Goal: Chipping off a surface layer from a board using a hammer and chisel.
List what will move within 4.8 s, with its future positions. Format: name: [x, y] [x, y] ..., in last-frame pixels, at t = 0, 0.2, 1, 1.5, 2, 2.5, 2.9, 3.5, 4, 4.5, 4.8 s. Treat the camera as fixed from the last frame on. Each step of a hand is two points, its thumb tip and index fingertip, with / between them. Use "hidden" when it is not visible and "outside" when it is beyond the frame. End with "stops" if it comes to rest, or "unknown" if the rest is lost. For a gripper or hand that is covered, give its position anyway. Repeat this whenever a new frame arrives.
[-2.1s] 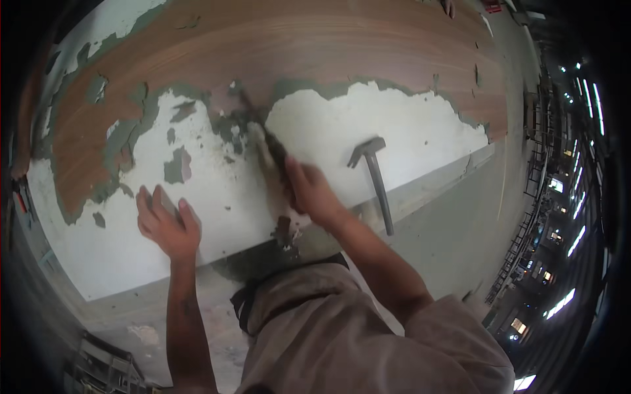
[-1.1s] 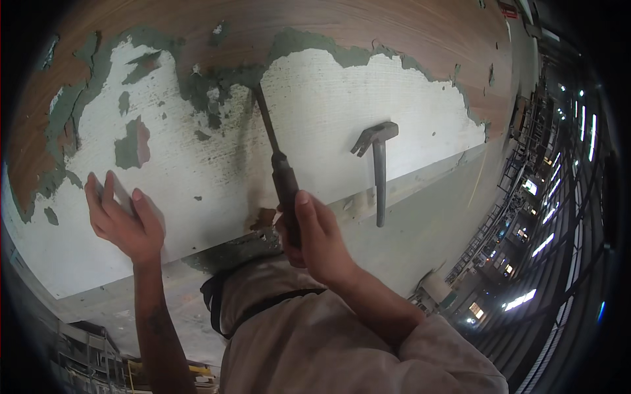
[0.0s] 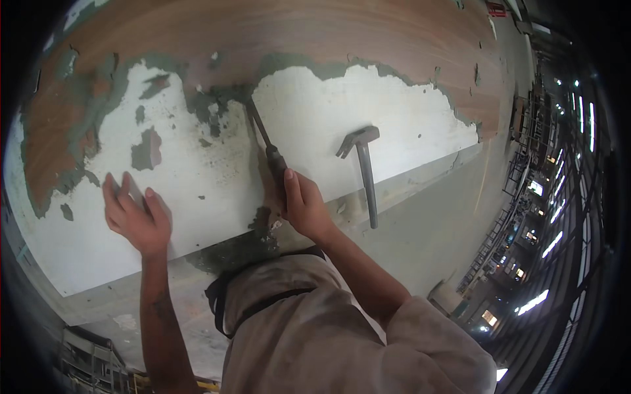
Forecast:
wooden-handled chisel: [272, 154] [277, 152] [260, 121] [262, 168] [264, 158] [261, 171] [263, 161] [266, 149] [285, 166] [281, 161] [275, 124]
right hand: [292, 171]/[282, 196] [300, 163]/[291, 192] [271, 137]/[273, 163] [271, 181]/[265, 203] [274, 170]/[268, 194] [270, 186]/[266, 207] [275, 173]/[269, 197] [278, 161]/[269, 182] [300, 175]/[291, 193] [286, 166]/[286, 195] [281, 124]/[276, 165]

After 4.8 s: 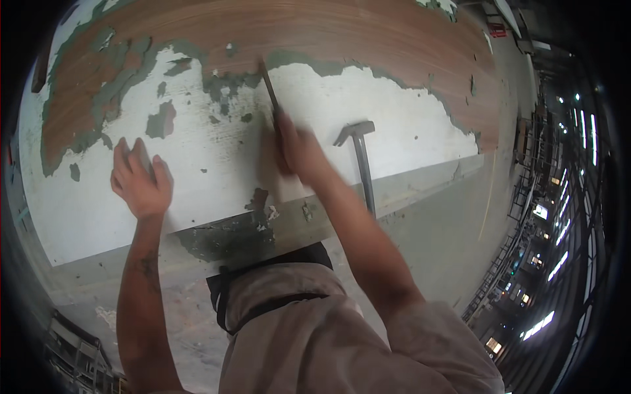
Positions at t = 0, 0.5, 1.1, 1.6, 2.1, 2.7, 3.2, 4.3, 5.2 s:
wooden-handled chisel: [277, 111] [283, 100] [283, 133] [283, 181] [257, 141] [255, 154] [249, 145] [246, 170] [247, 145]
right hand: [282, 111]/[276, 150] [295, 102]/[284, 138] [308, 152]/[279, 173] [295, 206]/[284, 218] [271, 163]/[258, 183] [266, 173]/[257, 193] [263, 163]/[252, 175] [250, 174]/[247, 204] [250, 147]/[249, 176]

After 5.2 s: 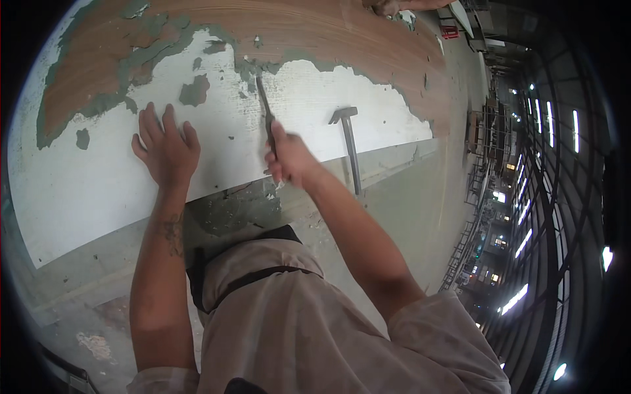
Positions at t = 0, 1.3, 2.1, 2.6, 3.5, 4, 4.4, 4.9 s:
wooden-handled chisel: [269, 118] [277, 117] [264, 138] [270, 103] [268, 123] [276, 133] [268, 116] [274, 124]
right hand: [274, 120]/[268, 146] [280, 119]/[275, 144] [269, 140]/[262, 167] [275, 102]/[264, 131] [274, 123]/[269, 151] [281, 131]/[280, 160] [273, 118]/[268, 145] [278, 123]/[278, 151]

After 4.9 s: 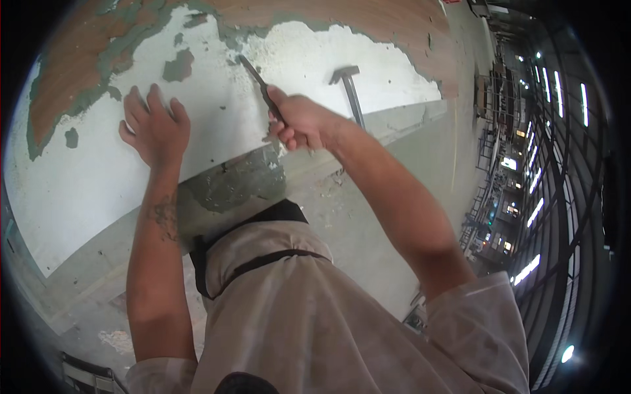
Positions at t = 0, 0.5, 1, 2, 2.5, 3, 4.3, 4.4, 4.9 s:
wooden-handled chisel: [265, 91] [256, 100] [256, 82] [257, 100] [295, 172] [352, 168] [246, 156] [244, 156] [262, 100]
large green-and-brown loose flake: [177, 66] [177, 66] [177, 66] [177, 66] [223, 55] [307, 65] stops
left hand: [172, 102]/[155, 85] [171, 105]/[153, 88] [174, 103]/[155, 85] [169, 105]/[150, 88] [222, 81]/[200, 55] [234, 113]/[214, 86] [243, 158]/[249, 146] [251, 152]/[251, 141] [254, 103]/[275, 91]
right hand: [270, 89]/[272, 117] [261, 97]/[258, 127] [263, 86]/[262, 116] [260, 98]/[258, 132] [296, 183]/[296, 197] [354, 179]/[349, 182] [332, 142]/[334, 137] [354, 144]/[364, 139] [348, 132]/[354, 135]

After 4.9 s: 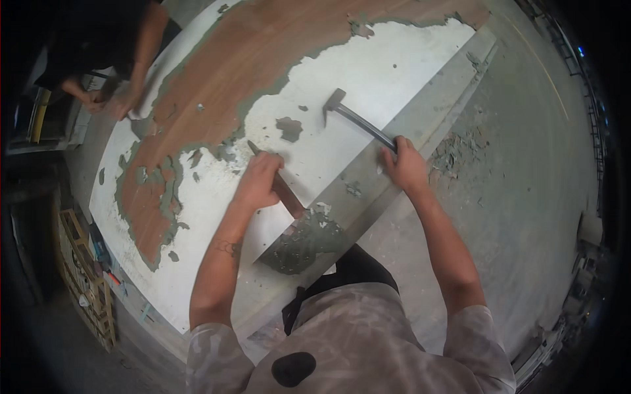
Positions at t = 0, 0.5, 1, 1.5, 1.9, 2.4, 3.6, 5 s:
wooden-handled chisel: [276, 181] [298, 176] [290, 182] [273, 170] [266, 172] [261, 169] [278, 165] [273, 158]
metal claw hammer: [360, 121] [348, 136] [370, 172] [383, 218] [325, 235] [307, 232] [307, 223] [287, 211]
left hand: [274, 186]/[280, 169] [303, 190]/[307, 173] [298, 189]/[303, 180] [287, 166]/[281, 164] [280, 165]/[271, 164] [277, 163]/[266, 160] [292, 157]/[278, 160] [284, 153]/[273, 155]
right hand: [384, 149]/[396, 145] [351, 159]/[365, 164] [373, 195]/[384, 205] [376, 238]/[383, 251] [309, 243]/[311, 248] [291, 241]/[296, 242] [287, 242]/[276, 247] [272, 231]/[261, 238]

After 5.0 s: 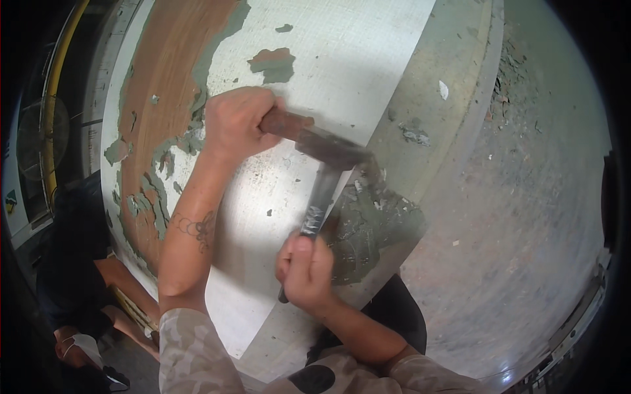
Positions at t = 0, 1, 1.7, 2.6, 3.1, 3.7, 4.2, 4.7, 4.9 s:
wooden-handled chisel: [268, 119] [272, 139] [260, 131] [258, 118] [253, 116] [256, 132] [252, 128] [267, 135] [264, 132]
metal claw hammer: [319, 197] [455, 247] [338, 222] [374, 234] [372, 213] [334, 244] [372, 238] [409, 234] [406, 239]
left hand: [284, 104]/[266, 113] [287, 116]/[268, 127] [272, 103]/[257, 116] [270, 98]/[254, 110] [270, 99]/[250, 109] [267, 112]/[247, 120] [262, 113]/[244, 118] [285, 116]/[268, 126] [283, 106]/[267, 117]
right hand: [299, 240]/[288, 252] [417, 288]/[387, 275] [300, 265]/[294, 263] [314, 256]/[295, 260] [329, 244]/[315, 253] [289, 277]/[280, 268] [336, 267]/[312, 265] [383, 272]/[358, 268] [376, 286]/[353, 279]

